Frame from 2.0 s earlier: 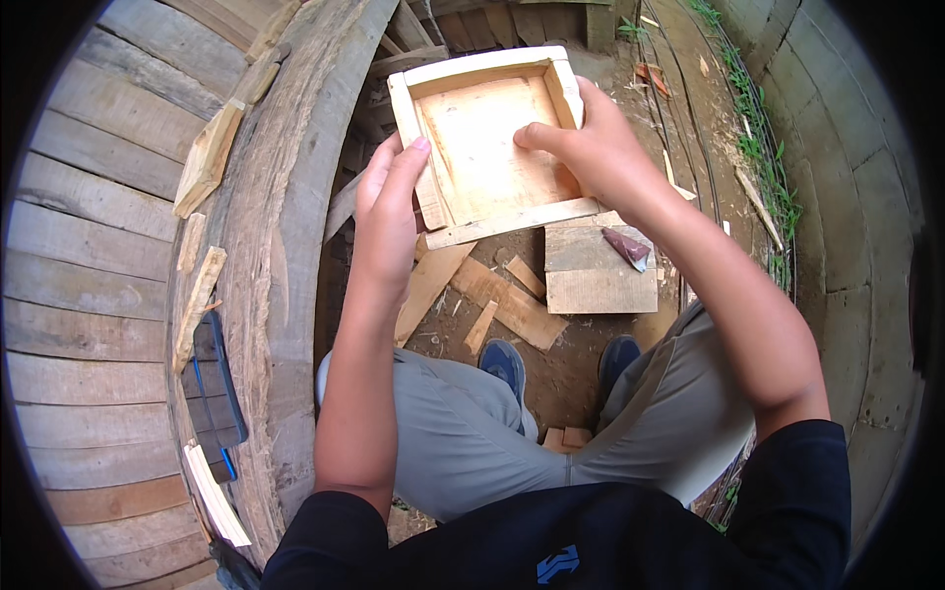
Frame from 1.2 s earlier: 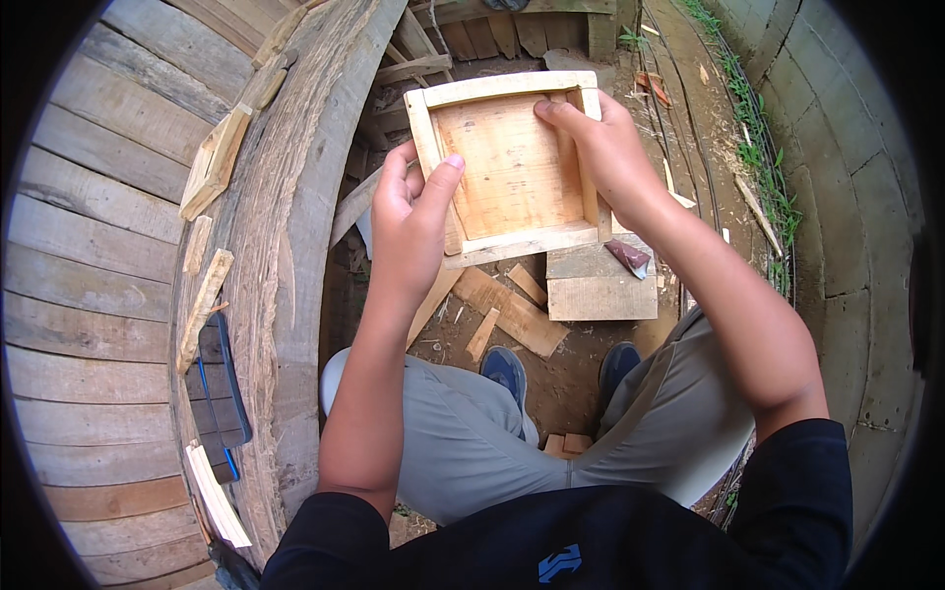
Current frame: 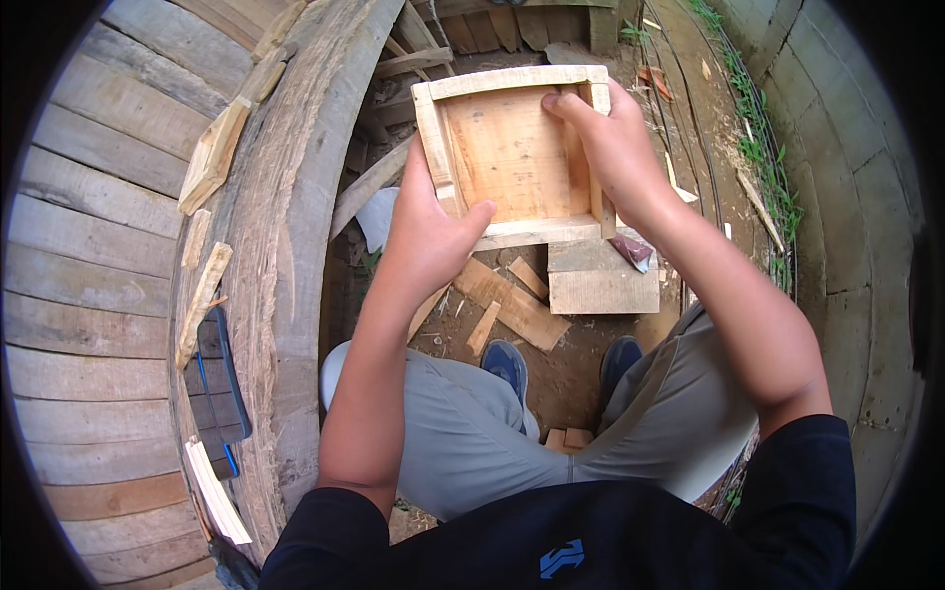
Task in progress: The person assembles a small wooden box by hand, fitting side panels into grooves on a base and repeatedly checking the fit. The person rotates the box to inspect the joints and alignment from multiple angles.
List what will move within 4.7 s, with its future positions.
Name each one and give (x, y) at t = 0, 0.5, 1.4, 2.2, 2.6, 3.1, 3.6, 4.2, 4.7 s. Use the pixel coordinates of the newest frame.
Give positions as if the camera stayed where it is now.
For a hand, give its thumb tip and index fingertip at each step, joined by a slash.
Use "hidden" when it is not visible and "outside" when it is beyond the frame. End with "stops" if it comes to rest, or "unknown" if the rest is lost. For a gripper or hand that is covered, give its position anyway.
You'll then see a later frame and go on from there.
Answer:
small square wooden box: (515, 155) (512, 156) (509, 155) (507, 156) (509, 174) (527, 204) (515, 135) (520, 127) (542, 113)
left hand: (488, 204)/(447, 125) (484, 200)/(441, 121) (484, 196)/(440, 123) (477, 182)/(441, 132) (462, 181)/(442, 134) (492, 203)/(474, 141) (500, 174)/(453, 114) (498, 177)/(444, 126) (497, 173)/(435, 109)
right hand: (555, 98)/(556, 91) (550, 101)/(556, 93) (545, 101)/(555, 88) (540, 112)/(550, 95) (545, 133)/(550, 103) (530, 151)/(523, 122) (560, 82)/(556, 46) (590, 82)/(593, 36) (617, 78)/(627, 36)

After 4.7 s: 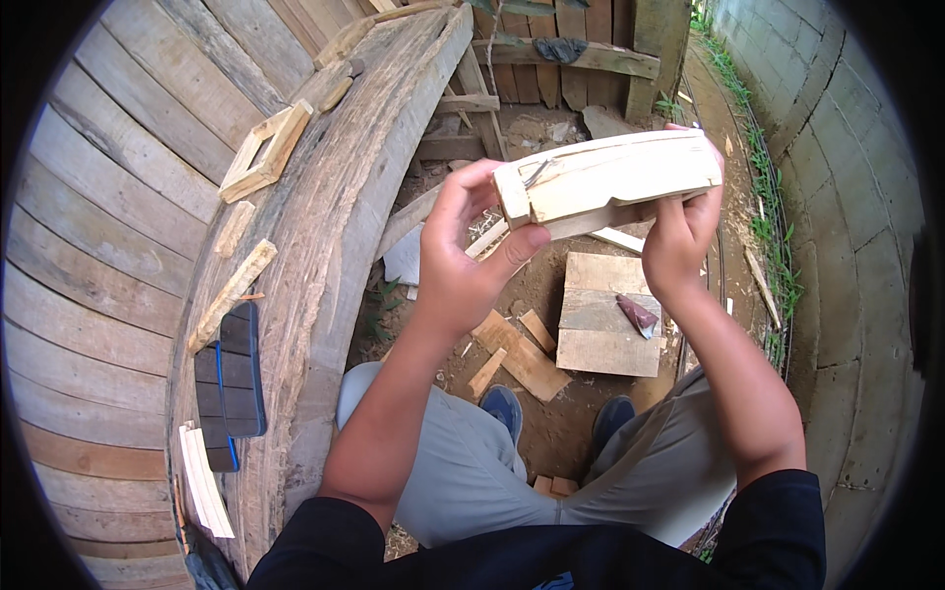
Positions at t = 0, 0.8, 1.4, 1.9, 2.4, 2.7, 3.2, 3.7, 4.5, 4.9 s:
small square wooden box: (598, 189) (553, 236) (572, 267) (581, 273) (560, 252) (569, 255) (568, 251) (576, 233) (586, 210) (573, 208)
left hand: (556, 236)/(507, 166) (472, 178)/(505, 191) (577, 333)/(549, 174) (584, 372)/(557, 179) (568, 348)/(502, 145) (575, 372)/(521, 149) (582, 375)/(508, 146) (587, 355)/(521, 142) (593, 292)/(561, 164) (565, 249)/(531, 168)
right hand: (663, 166)/(676, 128) (599, 181)/(616, 154) (590, 186)/(581, 168) (579, 201)/(566, 172) (580, 341)/(588, 118) (582, 389)/(594, 132) (574, 378)/(584, 155) (545, 306)/(618, 110) (545, 312)/(642, 115) (559, 230)/(662, 81)

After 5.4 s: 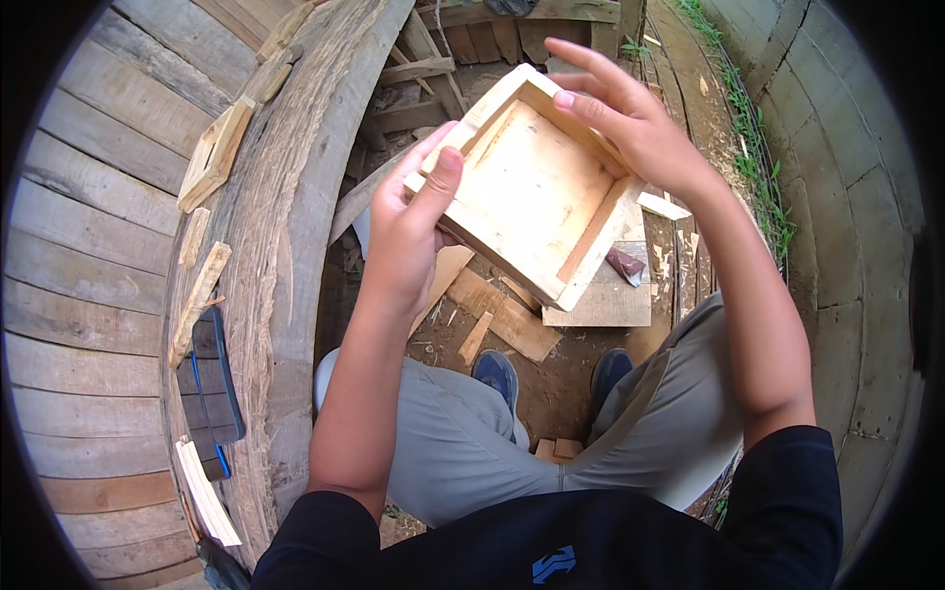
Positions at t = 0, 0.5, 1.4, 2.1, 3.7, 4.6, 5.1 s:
small square wooden box: (527, 184) (486, 139) (494, 143) (478, 145) (539, 232) (565, 242) (545, 195)
left hand: (457, 146)/(462, 132) (372, 138)/(430, 126) (419, 148)/(439, 137) (451, 178)/(401, 137) (514, 226)/(519, 185) (552, 274)/(545, 247) (539, 205)/(512, 158)
right hand: (555, 107)/(550, 59) (553, 102)/(546, 119) (561, 92)/(546, 112) (532, 171)/(543, 92) (580, 224)/(568, 188) (599, 247)/(560, 210) (572, 198)/(554, 170)

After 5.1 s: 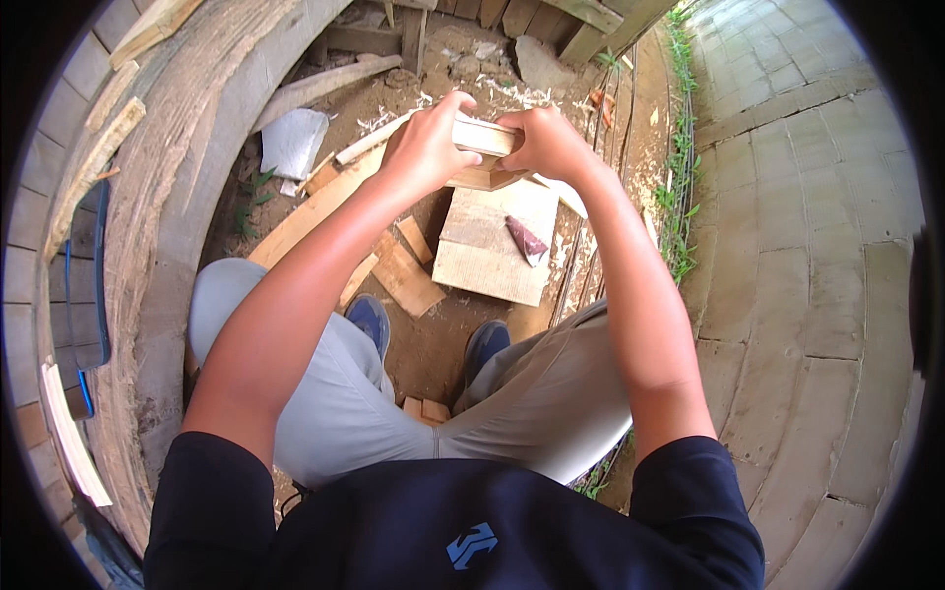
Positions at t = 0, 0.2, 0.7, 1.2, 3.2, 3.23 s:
small square wooden box: (484, 152) (486, 113) (471, 43) (451, 67) (471, 132) (465, 128)
left hand: (476, 159)/(468, 105) (467, 131)/(420, 57) (418, 72)/(392, 13) (414, 33)/outside (432, 89)/(436, 105) (434, 89)/(431, 104)
right hand: (509, 164)/(501, 132) (514, 137)/(520, 109) (527, 95)/(552, 54) (519, 96)/(530, 68) (530, 109)/(502, 118) (530, 108)/(505, 117)

